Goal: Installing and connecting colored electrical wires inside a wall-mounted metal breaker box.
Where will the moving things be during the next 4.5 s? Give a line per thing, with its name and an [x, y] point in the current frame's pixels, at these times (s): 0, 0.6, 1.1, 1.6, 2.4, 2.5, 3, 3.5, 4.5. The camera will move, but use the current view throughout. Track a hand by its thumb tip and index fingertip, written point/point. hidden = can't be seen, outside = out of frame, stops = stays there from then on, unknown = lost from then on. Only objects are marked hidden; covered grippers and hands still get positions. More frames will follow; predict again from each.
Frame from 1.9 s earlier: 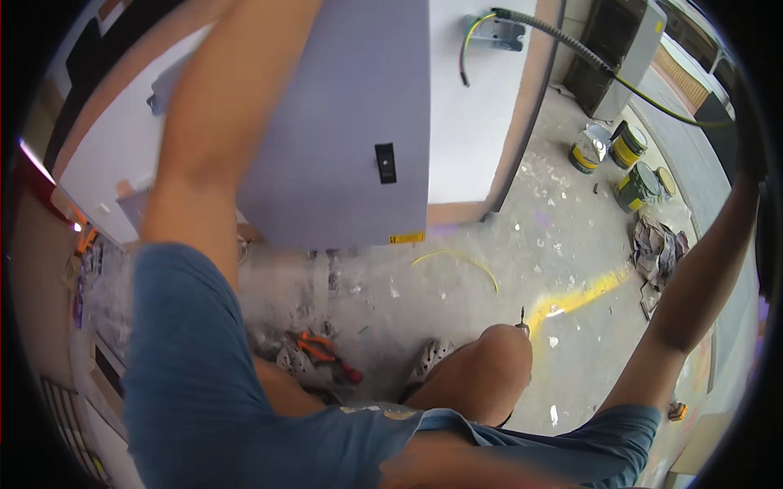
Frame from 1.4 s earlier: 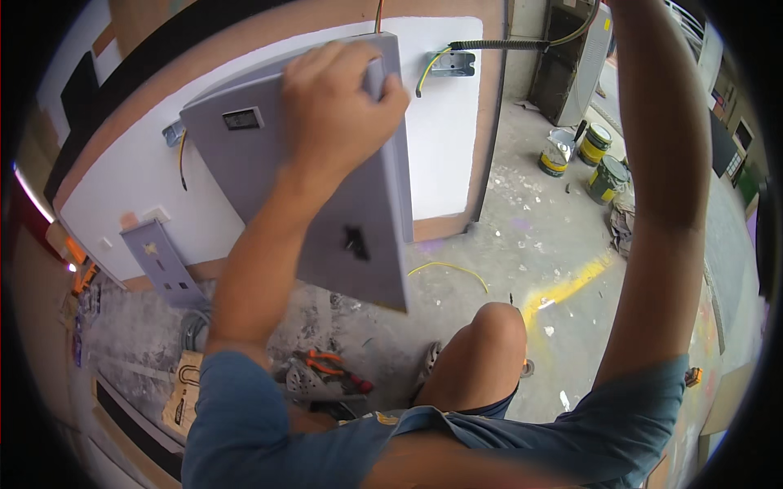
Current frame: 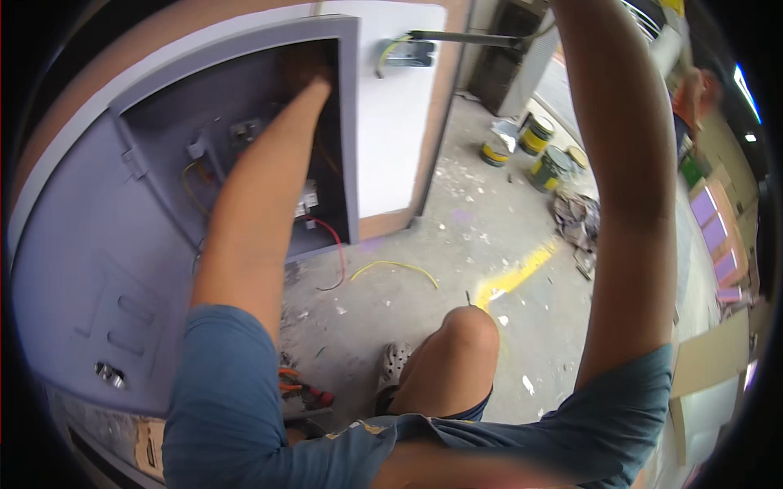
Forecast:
bundle of red, yellow and green wires: [321, 122] [225, 213] [156, 255] [210, 280] [151, 296] [154, 294] [159, 297] [239, 299] [296, 248]
grey corrugated flexible conduit: [467, 38] [435, 23] [408, 12] [396, 10] [385, 7] [383, 7] [375, 6] [335, 8] [351, 16]
left hand: [305, 53]/[293, 41] [211, 164]/[222, 155] [149, 275]/[158, 259] [204, 309]/[210, 296] [148, 324]/[153, 311] [147, 324]/[152, 312] [154, 329]/[159, 319] [212, 384]/[215, 385] [302, 15]/[290, 12]
right hand: outside [354, 4]/[369, 3] [366, 88]/[375, 92] [382, 28]/[402, 27] [374, 34]/[384, 34] [373, 36]/[386, 36] [370, 22]/[383, 29] [367, 24]/[373, 17] [380, 82]/[378, 82]

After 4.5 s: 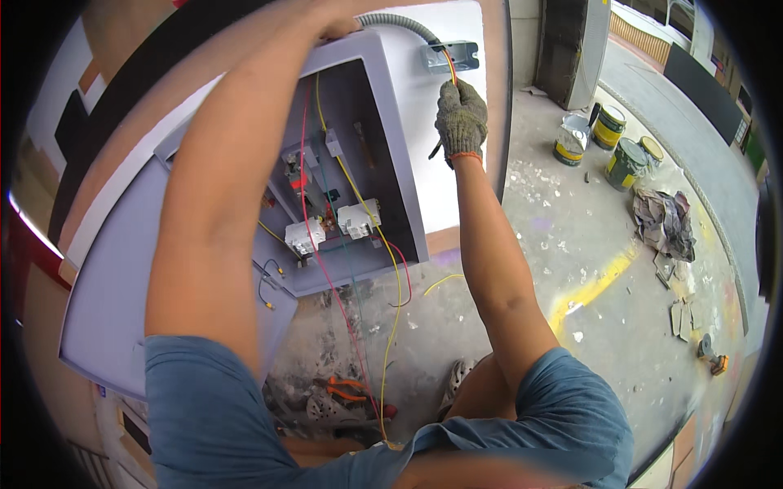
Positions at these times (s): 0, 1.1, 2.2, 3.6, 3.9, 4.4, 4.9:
bundle of red, yellow and green wires: [367, 263] [355, 259] [355, 259] [365, 312] [359, 304] [337, 272] [302, 306]
grey corrugated flexible conduit: [401, 22] [376, 16] [401, 19] [366, 52] stops
green wire: [343, 263] [343, 263] [343, 263] [352, 303] [375, 285] [346, 259] [321, 300]
left hand: [353, 27]/[341, 26] [348, 31]/[351, 19] [369, 18]/[347, 21] [328, 87]/[323, 85] [335, 92]/[339, 97] [336, 109]/[337, 106] [336, 119]/[336, 113]
right hand: [449, 86]/[448, 86] [413, 26]/[418, 18] [437, 33]/[437, 30] [359, 108]/[389, 50] [377, 106]/[404, 54] [337, 183]/[329, 157] [314, 189]/[306, 185]

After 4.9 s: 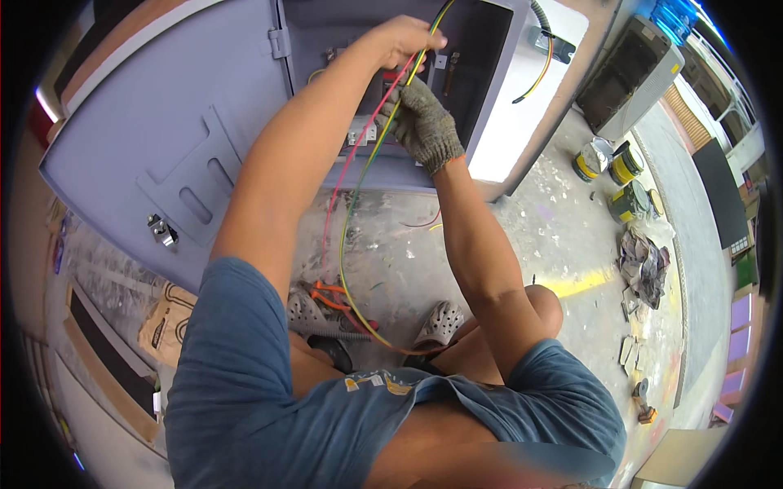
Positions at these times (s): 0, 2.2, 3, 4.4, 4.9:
bundle of red, yellow and green wires: [349, 189] [406, 152] stops
green wire: [355, 196] [428, 186] [422, 198] [384, 191] [410, 182]
left hand: [446, 42]/[441, 38] [486, 12]/[476, 15] [489, 44]/[486, 42] [482, 25]/[470, 26] [502, 0]/[515, 13]
right hand: [408, 87]/[399, 80] [472, 102]/[491, 85] [440, 119]/[451, 106] [418, 119]/[423, 118] [432, 118]/[435, 118]

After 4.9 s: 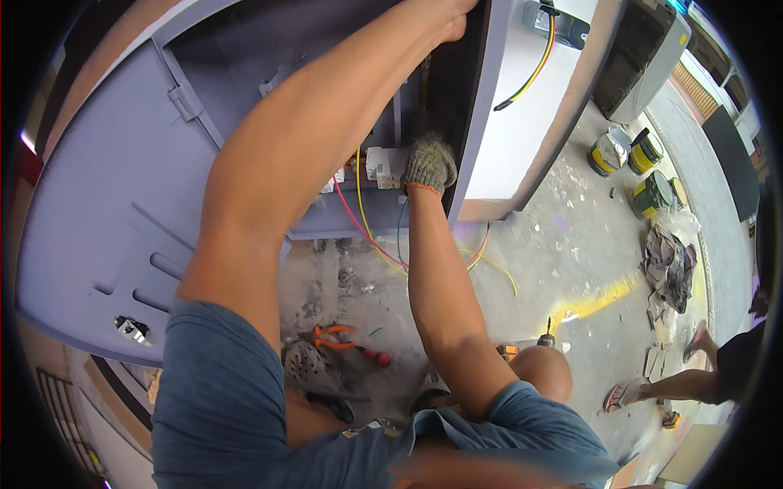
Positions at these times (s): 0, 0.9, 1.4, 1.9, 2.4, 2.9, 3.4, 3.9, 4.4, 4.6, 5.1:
green wire: [400, 220] [409, 213] [400, 223] [394, 186] [400, 174] [415, 165] [383, 173] [405, 163] [416, 166] [399, 168] [429, 119]
left hand: outside [468, 24]/[471, 19] [438, 54]/[445, 52] [446, 57]/[450, 55] [424, 57]/[429, 57] [435, 52]/[437, 52] [448, 49]/[447, 49] [458, 52]/[453, 51] [469, 35]/[463, 27] [448, 51]/[444, 47] [421, 133]/[420, 115]
right hand: [420, 139]/[425, 136] [424, 91]/[438, 84] [419, 126]/[428, 125] [433, 91]/[423, 83] [426, 92]/[417, 83] [440, 94]/[432, 85] [449, 104]/[442, 94] [436, 79]/[435, 73] [457, 94]/[453, 82] [448, 79]/[438, 63] [450, 96]/[436, 83]

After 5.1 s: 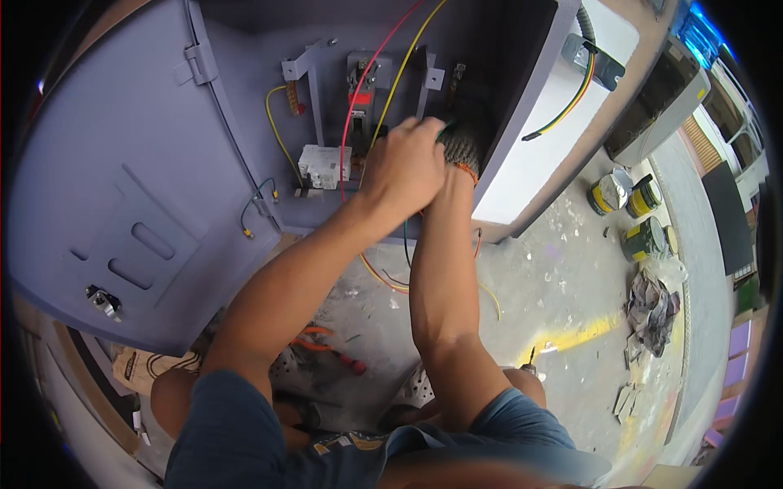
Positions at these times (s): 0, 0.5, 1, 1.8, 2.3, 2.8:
green wire: [443, 130] [414, 178] [393, 173] [400, 170] [429, 134] [382, 254]
left hand: [434, 143]/[436, 124] [491, 17]/[472, 3] [508, 35]/[501, 28] outside [430, 141]/[426, 123] [439, 130]/[441, 116]
right hand: [467, 109]/[454, 94] [460, 97]/[447, 85] [454, 93]/[441, 88] [468, 93]/[463, 83] [455, 116]/[449, 112] [449, 123]/[449, 123]

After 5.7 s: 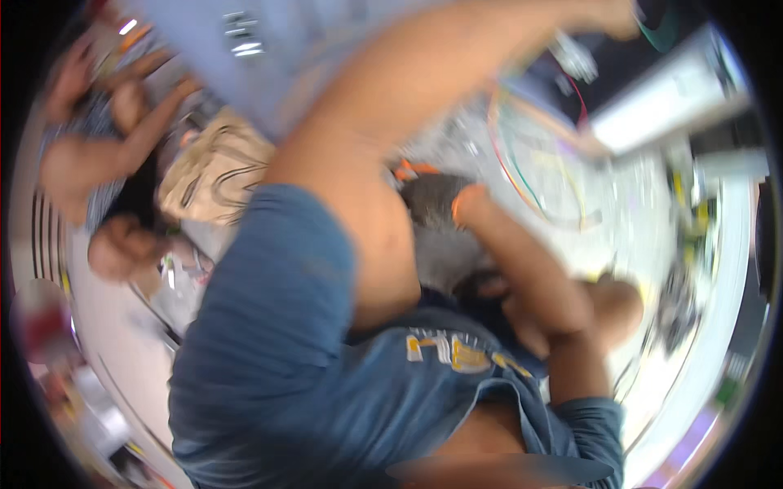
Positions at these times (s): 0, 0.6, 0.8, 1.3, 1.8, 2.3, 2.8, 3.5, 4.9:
green wire: [655, 39] [675, 43] [643, 24] [635, 20] [632, 14] [638, 20] [669, 34] [634, 36] [634, 36]
orange-handled pliers: [414, 170] [424, 181] [429, 185] [636, 75] [614, 50] [620, 44] [632, 51] [628, 90] [742, 154]
left hand: [631, 13]/[628, 8] [633, 23]/[625, 21] [607, 8]/[603, 8] outside outside outside [634, 9]/[627, 6] [563, 58]/[553, 55] [646, 51]/[646, 48]
right hand: [432, 205]/[427, 188] [435, 184]/[436, 166] [425, 200]/[431, 189] [608, 104]/[606, 74] [588, 88]/[590, 78] [600, 79]/[602, 65] [623, 84]/[614, 60] [628, 132]/[629, 113] [717, 152]/[729, 145]

